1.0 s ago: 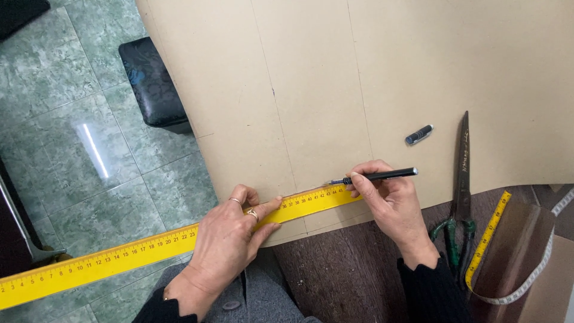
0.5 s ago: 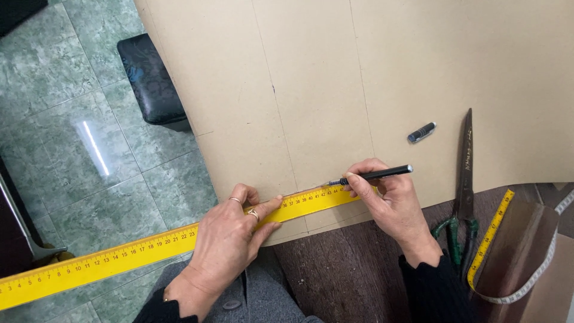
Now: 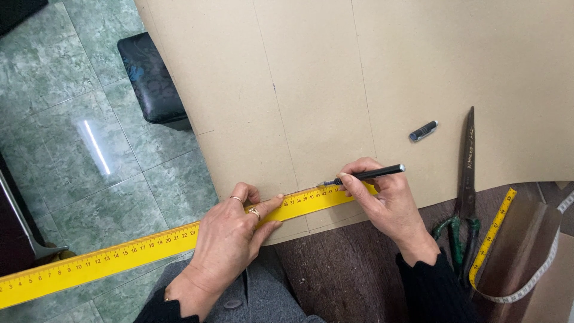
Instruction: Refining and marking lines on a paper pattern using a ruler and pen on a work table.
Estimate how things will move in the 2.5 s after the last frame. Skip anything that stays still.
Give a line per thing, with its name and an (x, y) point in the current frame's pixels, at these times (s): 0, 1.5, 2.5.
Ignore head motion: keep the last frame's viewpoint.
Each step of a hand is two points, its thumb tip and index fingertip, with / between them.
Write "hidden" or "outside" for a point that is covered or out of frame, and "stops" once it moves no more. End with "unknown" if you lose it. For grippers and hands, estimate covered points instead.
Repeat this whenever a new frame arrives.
long yellow ruler: (186, 239) (187, 236) (204, 180)
black pen: (361, 176) (346, 176) (475, 191)
left hand: (278, 224)/(279, 198) (280, 223)/(281, 198) (222, 179)/(214, 138)
right hand: (343, 179)/(340, 180) (327, 177)/(325, 182) (447, 188)/(456, 170)

